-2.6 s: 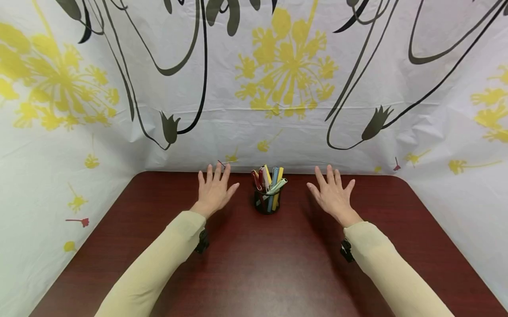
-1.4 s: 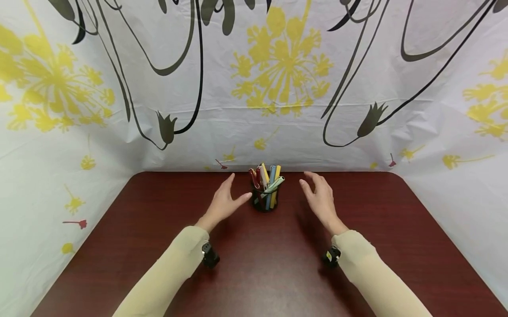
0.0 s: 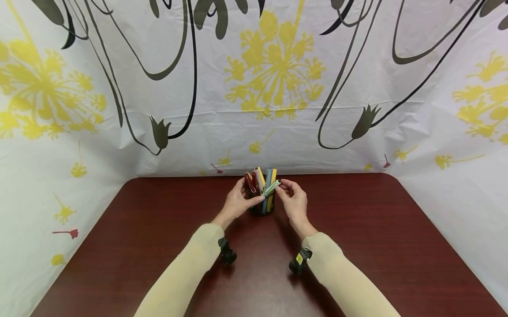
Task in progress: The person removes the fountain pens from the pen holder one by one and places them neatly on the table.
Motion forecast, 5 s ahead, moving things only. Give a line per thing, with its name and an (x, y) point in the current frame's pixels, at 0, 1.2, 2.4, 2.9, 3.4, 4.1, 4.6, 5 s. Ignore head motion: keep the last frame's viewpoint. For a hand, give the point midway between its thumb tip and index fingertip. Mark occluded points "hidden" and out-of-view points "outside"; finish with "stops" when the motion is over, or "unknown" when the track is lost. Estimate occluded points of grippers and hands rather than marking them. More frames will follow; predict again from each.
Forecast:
pale green fountain pen: (270, 189) (268, 189) (270, 183) (281, 178) (298, 177) (300, 208) (299, 214) (298, 216)
right hand: (284, 184) (279, 182) (283, 171) (298, 162) (320, 161) (309, 187) (305, 193) (302, 196)

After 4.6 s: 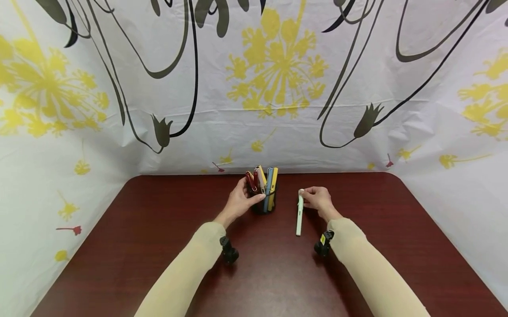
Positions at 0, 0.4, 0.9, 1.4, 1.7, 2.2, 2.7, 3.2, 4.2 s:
right hand: (306, 192) (303, 195) (301, 197) (301, 197) (302, 196) (301, 197) (302, 190) (289, 170) (281, 171)

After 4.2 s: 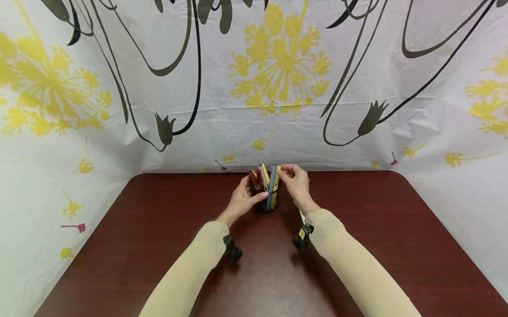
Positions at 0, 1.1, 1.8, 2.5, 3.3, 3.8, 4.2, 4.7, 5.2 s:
yellow fountain pen: (276, 186) (276, 186) (277, 184) (277, 181) (279, 176) (282, 172) (288, 168) (298, 169) (309, 174)
right hand: (284, 169) (283, 169) (283, 167) (284, 163) (290, 157) (296, 153) (304, 150) (315, 151) (325, 155)

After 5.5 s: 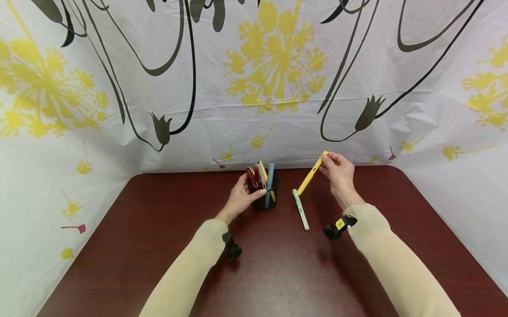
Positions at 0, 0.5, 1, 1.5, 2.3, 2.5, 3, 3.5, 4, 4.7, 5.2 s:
yellow fountain pen: (312, 173) (319, 179) (321, 188) (321, 199) (317, 206) (317, 207) (315, 208) (315, 209) stops
right hand: (327, 155) (333, 160) (332, 168) (327, 176) (321, 185) (319, 185) (317, 187) (314, 189) stops

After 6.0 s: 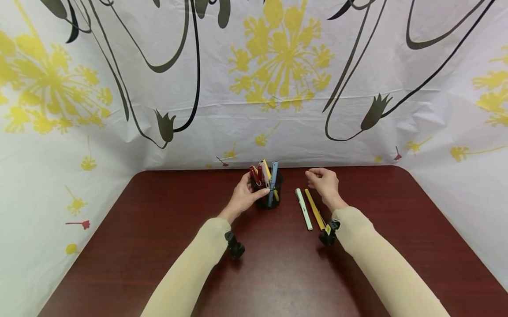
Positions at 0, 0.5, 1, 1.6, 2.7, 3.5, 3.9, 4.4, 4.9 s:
blue fountain pen: (273, 183) (273, 183) (272, 184) (272, 184) (275, 182) (276, 178) (279, 173) (285, 169) (295, 165)
right hand: (312, 172) (290, 165) (282, 163) (279, 163) (281, 163) (286, 157) (291, 150) (302, 145) (314, 144)

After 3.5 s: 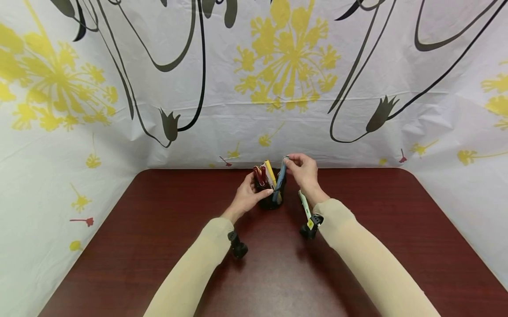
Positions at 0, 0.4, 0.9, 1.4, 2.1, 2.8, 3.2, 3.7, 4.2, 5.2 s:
blue fountain pen: (280, 179) (283, 174) (289, 170) (300, 166) (318, 182) (333, 201) (333, 206) (333, 209) stops
right hand: (290, 158) (296, 151) (307, 146) (319, 145) (331, 160) (336, 176) (335, 182) (333, 186) (332, 188) (330, 191)

